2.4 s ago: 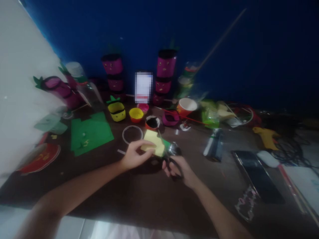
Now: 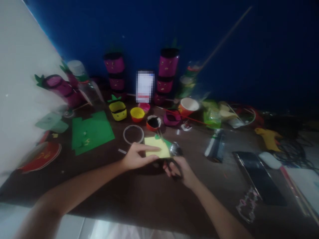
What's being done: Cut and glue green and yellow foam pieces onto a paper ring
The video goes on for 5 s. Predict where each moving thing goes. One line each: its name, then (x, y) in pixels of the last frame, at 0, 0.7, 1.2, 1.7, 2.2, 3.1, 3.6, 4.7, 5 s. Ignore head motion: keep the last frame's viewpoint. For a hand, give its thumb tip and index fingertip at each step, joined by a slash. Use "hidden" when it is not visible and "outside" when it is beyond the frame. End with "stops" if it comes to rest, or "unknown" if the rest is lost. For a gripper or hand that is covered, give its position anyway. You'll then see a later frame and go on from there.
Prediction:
yellow foam sheet: (157, 147) (156, 147) (156, 147) (153, 141) (141, 127) (142, 129) (142, 128) (148, 142) (150, 154)
black-handled scissors: (170, 157) (170, 157) (170, 158) (177, 145) (176, 143) (193, 141) (201, 138) (215, 136) (235, 138)
left hand: (157, 157)/(159, 149) (157, 157)/(159, 150) (157, 157)/(159, 149) (154, 151)/(155, 144) (141, 134)/(140, 130) (142, 136)/(133, 121) (143, 135)/(127, 119) (139, 144)/(148, 137) (141, 155)/(152, 148)
right hand: (170, 161)/(165, 169) (169, 162)/(165, 169) (169, 162)/(165, 168) (174, 155)/(177, 157) (180, 148)/(182, 143) (194, 144)/(195, 138) (201, 142)/(205, 135) (212, 137)/(220, 134) (230, 139)/(238, 135)

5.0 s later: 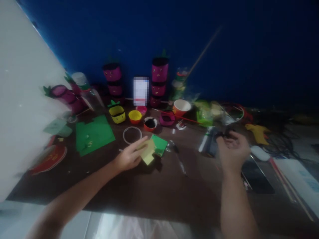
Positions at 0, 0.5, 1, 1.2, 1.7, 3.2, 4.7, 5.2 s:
yellow foam sheet: (148, 151) (144, 150) (145, 152) (146, 152) (149, 159) (149, 149) (86, 136) (86, 136)
black-handled scissors: (222, 133) (207, 140) (191, 148) (191, 144) (185, 144) stops
white paper ring: (133, 135) (133, 135) (133, 135) (133, 135) (133, 135) (133, 135) (132, 134) (141, 139)
left hand: (139, 153)/(148, 146) (138, 151)/(145, 144) (138, 152)/(143, 146) (139, 153)/(145, 146) (143, 157)/(151, 149) (143, 151)/(148, 150) (130, 143)/(133, 141) (141, 147)/(144, 144)
right hand: (217, 134)/(224, 131) (202, 141)/(212, 134) (197, 148)/(186, 159) (185, 150)/(192, 156) (165, 153)/(160, 152) (161, 150)/(159, 151) (163, 145)/(158, 143) (193, 142)/(190, 140)

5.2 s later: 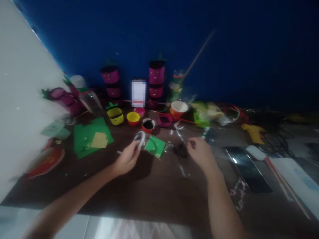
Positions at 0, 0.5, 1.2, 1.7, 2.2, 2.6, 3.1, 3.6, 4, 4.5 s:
white paper ring: (140, 140) (139, 139) (138, 141) (136, 139) (134, 138) (131, 139) (130, 143) (137, 141) (134, 138) (133, 139)
black glue gun: (210, 137) (210, 135) (213, 138) (213, 132) (210, 131) (208, 130) (208, 127) (187, 126) (161, 145) (155, 149)
left hand: (139, 148)/(142, 145) (138, 148)/(140, 150) (138, 149)/(143, 148) (136, 149)/(139, 143) (135, 149)/(137, 145) (136, 150)/(136, 148) (137, 156)/(140, 155) (135, 153)/(140, 149) (131, 147)/(134, 150) (133, 148)/(136, 151)
right hand: (191, 142)/(188, 141) (203, 143)/(207, 144) (217, 144)/(219, 145) (217, 140)/(220, 138) (212, 139)/(216, 136) (209, 139)/(214, 135) (209, 136)/(216, 134) (193, 142)/(192, 136) (171, 155)/(170, 147) (168, 158)/(164, 150)

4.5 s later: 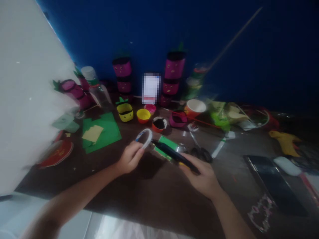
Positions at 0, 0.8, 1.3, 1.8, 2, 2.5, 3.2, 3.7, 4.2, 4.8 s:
white paper ring: (144, 139) (144, 140) (145, 141) (145, 138) (145, 138) (145, 139) (153, 148) (154, 150) stops
black glue gun: (175, 156) (175, 156) (175, 155) (215, 139) (229, 136) (256, 139) (234, 150) stops
left hand: (143, 148)/(145, 152) (143, 149)/(145, 153) (143, 147)/(146, 150) (142, 148)/(145, 149) (143, 151)/(147, 152) (143, 152)/(148, 150) (153, 163)/(158, 160) (155, 166)/(160, 163) stops
right hand: (182, 163)/(178, 154) (181, 163)/(177, 154) (181, 164)/(175, 154) (210, 150)/(216, 143) (222, 147)/(230, 143) (235, 149)/(261, 139) (171, 157)/(167, 156) (168, 160)/(164, 160) (167, 159)/(164, 160) (167, 158)/(166, 160)

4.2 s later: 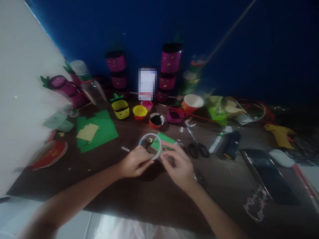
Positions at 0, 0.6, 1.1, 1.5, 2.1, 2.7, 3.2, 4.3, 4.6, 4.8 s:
white paper ring: (151, 147) (151, 147) (151, 147) (151, 147) (151, 148) (152, 148) (151, 148) (129, 127) stops
green foam piece: (163, 141) (163, 141) (163, 141) (163, 141) (163, 141) (163, 141) (163, 141) (163, 141) (175, 148) (177, 148)
left hand: (152, 163)/(156, 160) (152, 163)/(155, 161) (152, 163)/(156, 160) (152, 162)/(155, 161) (152, 162)/(156, 161) (152, 162)/(155, 162) (152, 162)/(155, 162) (148, 143)/(149, 139) (164, 141)/(162, 140) (166, 142)/(164, 141)
right hand: (164, 155)/(161, 157) (165, 155)/(163, 156) (164, 155)/(162, 157) (165, 154)/(162, 156) (165, 153)/(163, 156) (165, 153)/(164, 156) (167, 151)/(166, 155) (181, 148)/(180, 148) stops

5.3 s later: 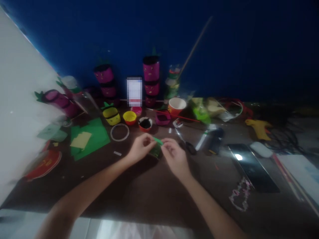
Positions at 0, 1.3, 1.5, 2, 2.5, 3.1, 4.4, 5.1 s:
right hand: (163, 146)/(162, 148) (157, 145)/(156, 148) (156, 145)/(156, 148) (157, 146)/(157, 146) (158, 146)/(158, 146) (159, 149)/(156, 148) (167, 145)/(165, 144) (161, 147)/(158, 146)

